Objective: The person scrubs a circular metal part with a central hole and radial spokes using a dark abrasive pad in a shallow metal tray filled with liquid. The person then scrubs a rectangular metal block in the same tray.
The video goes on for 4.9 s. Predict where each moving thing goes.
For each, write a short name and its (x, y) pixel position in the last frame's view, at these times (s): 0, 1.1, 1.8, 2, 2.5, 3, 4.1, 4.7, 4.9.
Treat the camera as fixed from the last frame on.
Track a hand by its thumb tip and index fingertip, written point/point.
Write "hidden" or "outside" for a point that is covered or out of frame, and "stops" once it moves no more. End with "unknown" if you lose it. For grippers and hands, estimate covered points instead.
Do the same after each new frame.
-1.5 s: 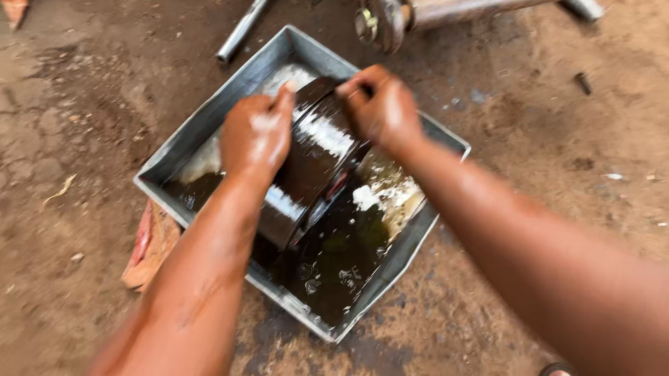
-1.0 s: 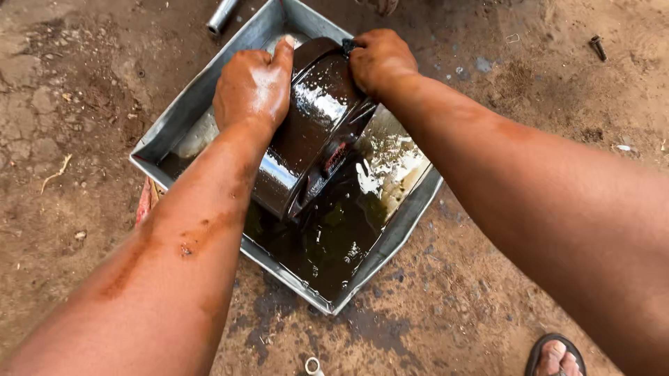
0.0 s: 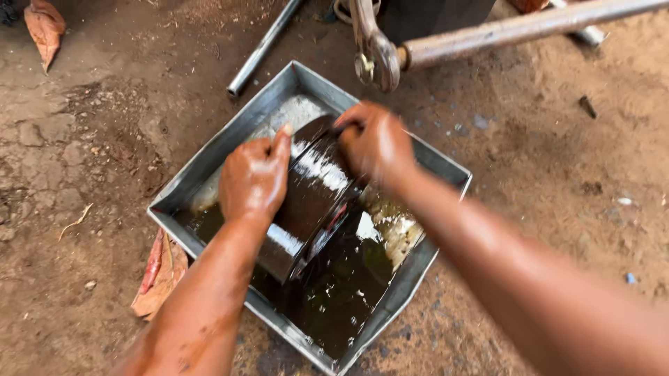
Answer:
dark round metal drum: (309, 196) (306, 193) (314, 180) (314, 185) (304, 192) (306, 182) (293, 214) (294, 205) (284, 213)
dark abrasive scrub pad: (345, 128) (306, 189) (359, 136) (335, 122) (282, 138) (289, 158) (339, 153) (352, 133) (353, 157)
left hand: (288, 128)/(278, 159) (283, 130)/(277, 164) (281, 134)/(280, 175) (280, 138)/(277, 169) (267, 152)/(272, 167) (269, 151)/(274, 165) (254, 198)/(245, 227) (276, 184)/(244, 191) (259, 183)/(238, 186)
right hand: (354, 139)/(346, 131) (333, 221)/(312, 200) (373, 150)/(364, 133) (338, 134)/(326, 107) (306, 166)/(289, 146) (324, 162)/(314, 148) (342, 149)/(343, 150) (341, 128)/(345, 125) (346, 149)/(354, 148)

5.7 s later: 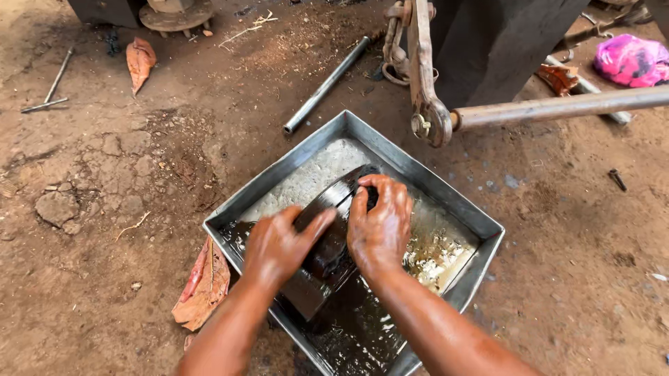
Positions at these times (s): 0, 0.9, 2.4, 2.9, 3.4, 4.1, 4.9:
dark round metal drum: (329, 240) (350, 222) (353, 219) (351, 219) (349, 209) (350, 207) (357, 211)
dark abrasive scrub pad: (369, 195) (382, 296) (365, 321) (374, 307) (402, 179) (348, 184) (389, 159)
left hand: (331, 217)/(303, 221) (351, 175)/(318, 180) (342, 168)/(321, 183) (342, 167)/(323, 186) (331, 162)/(325, 188) (322, 169)/(322, 187) (318, 179)/(315, 190)
right hand: (362, 189)/(365, 183) (384, 297)/(378, 283) (378, 329)/(372, 313) (388, 311)/(376, 295) (428, 182)/(414, 165) (361, 204)/(360, 186) (387, 163)/(387, 160)

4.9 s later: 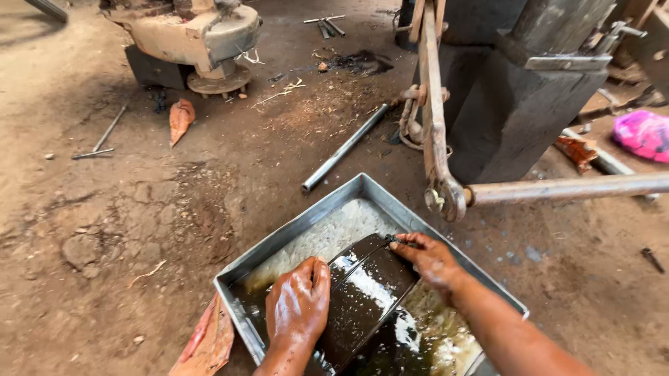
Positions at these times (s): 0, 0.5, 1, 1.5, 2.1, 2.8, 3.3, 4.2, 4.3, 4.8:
dark round metal drum: (361, 301) (359, 301) (353, 308) (357, 303) (359, 309) (360, 301) (353, 305) (353, 315) (363, 313) (366, 313)
dark abrasive scrub pad: (395, 242) (395, 248) (378, 239) (378, 238) (400, 262) (360, 316) (364, 306) (382, 248) (378, 241) (411, 292)
left hand: (322, 266)/(319, 275) (320, 267)/(320, 275) (319, 271)/(317, 277) (324, 261)/(320, 266) (338, 258)/(329, 279) (334, 259)/(326, 273) (334, 259)/(325, 269) (336, 255)/(327, 279) (337, 260)/(332, 285) (342, 267)/(333, 285)
right hand: (394, 247)/(394, 243) (386, 259)/(387, 256) (380, 246)/(375, 242) (374, 232)/(366, 226) (405, 267)/(398, 261) (402, 312)/(387, 296) (373, 321)/(361, 310) (374, 246)/(378, 235) (365, 242)/(363, 231) (401, 297)/(413, 278)

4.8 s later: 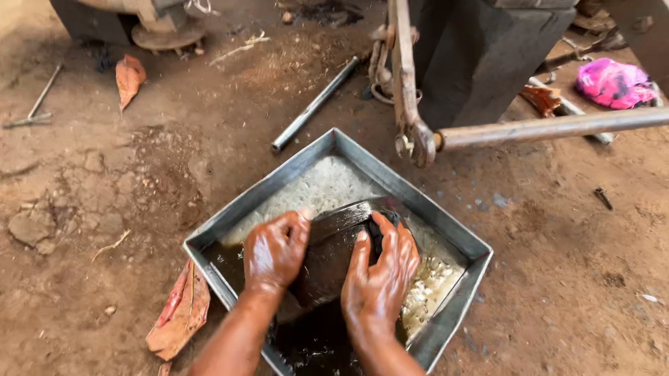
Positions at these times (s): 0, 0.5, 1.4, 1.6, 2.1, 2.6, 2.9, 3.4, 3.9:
dark abrasive scrub pad: (376, 232) (343, 211) (361, 203) (343, 256) (356, 253) (372, 206) (373, 202) (382, 208) (375, 202)
left hand: (307, 213)/(300, 232) (290, 237)/(289, 252) (299, 223)/(302, 247) (307, 210)/(303, 230) (313, 211)/(307, 232) (311, 210)/(304, 235) (316, 207)/(307, 231) (309, 206)/(309, 220) (306, 210)/(305, 229)
right hand: (366, 237)/(378, 219) (339, 212)/(335, 198) (374, 216)/(369, 200) (336, 304)/(338, 249) (357, 276)/(349, 247) (374, 211)/(369, 196) (374, 217)/(370, 207) (374, 214)/(369, 208) (366, 208)/(360, 200)

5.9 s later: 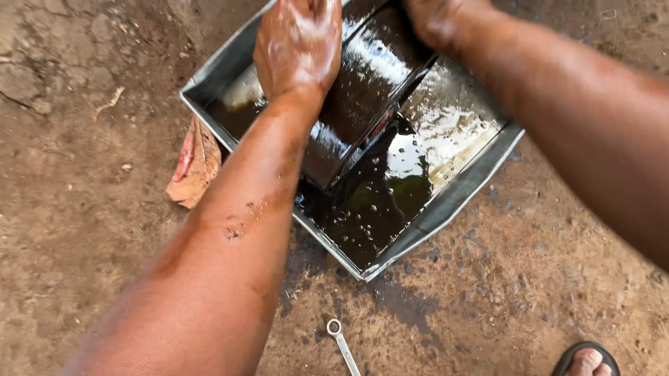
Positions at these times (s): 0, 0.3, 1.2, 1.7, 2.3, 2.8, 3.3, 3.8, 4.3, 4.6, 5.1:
dark round metal drum: (355, 89) (351, 98) (339, 103) (337, 102) (346, 101) (339, 96) (348, 102) (345, 104) (345, 95) (350, 94) (347, 102)
dark abrasive scrub pad: hidden (438, 76) (351, 241) (364, 238) (380, 219) (372, 195) (449, 109) (365, 7) outside outside (400, 51)
left hand: outside/(313, 14) (312, 9)/(303, 47) (307, 11)/(299, 54) (308, 15)/(300, 57) (309, 14)/(301, 53) (307, 10)/(300, 52) (313, 19)/(304, 60) (309, 16)/(303, 61) (300, 28)/(300, 69) (300, 23)/(301, 67) (312, 25)/(307, 57)
right hand: (409, 25)/(414, 27) (436, 82)/(431, 91) (358, 234)/(356, 221) (369, 231)/(365, 223) (379, 213)/(384, 208) (379, 203)/(380, 181) (484, 56)/(452, 64) outside/(346, 7) outside outside (411, 67)/(394, 50)

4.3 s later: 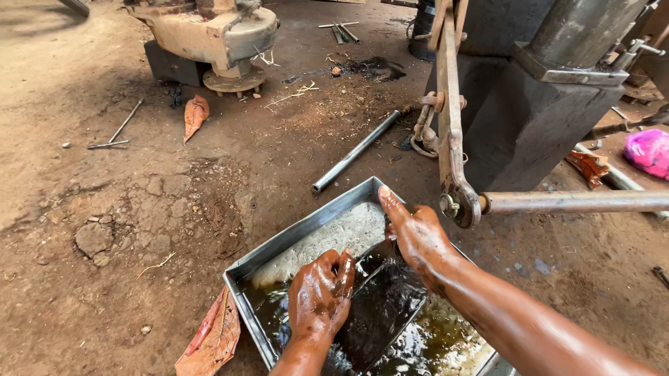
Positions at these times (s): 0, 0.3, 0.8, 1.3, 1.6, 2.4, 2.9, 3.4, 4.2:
dark abrasive scrub pad: (395, 240) (434, 218) (417, 275) (366, 329) (420, 261) (419, 261) (417, 282) outside (473, 357)
right hand: (382, 193)/(391, 231) (417, 195)/(419, 227) (427, 289)/(413, 274) (406, 316)/(400, 303) (422, 260)/(414, 256) (431, 264)/(427, 258) (406, 284)/(404, 265) (465, 355)/(463, 351) (477, 296)/(479, 339)

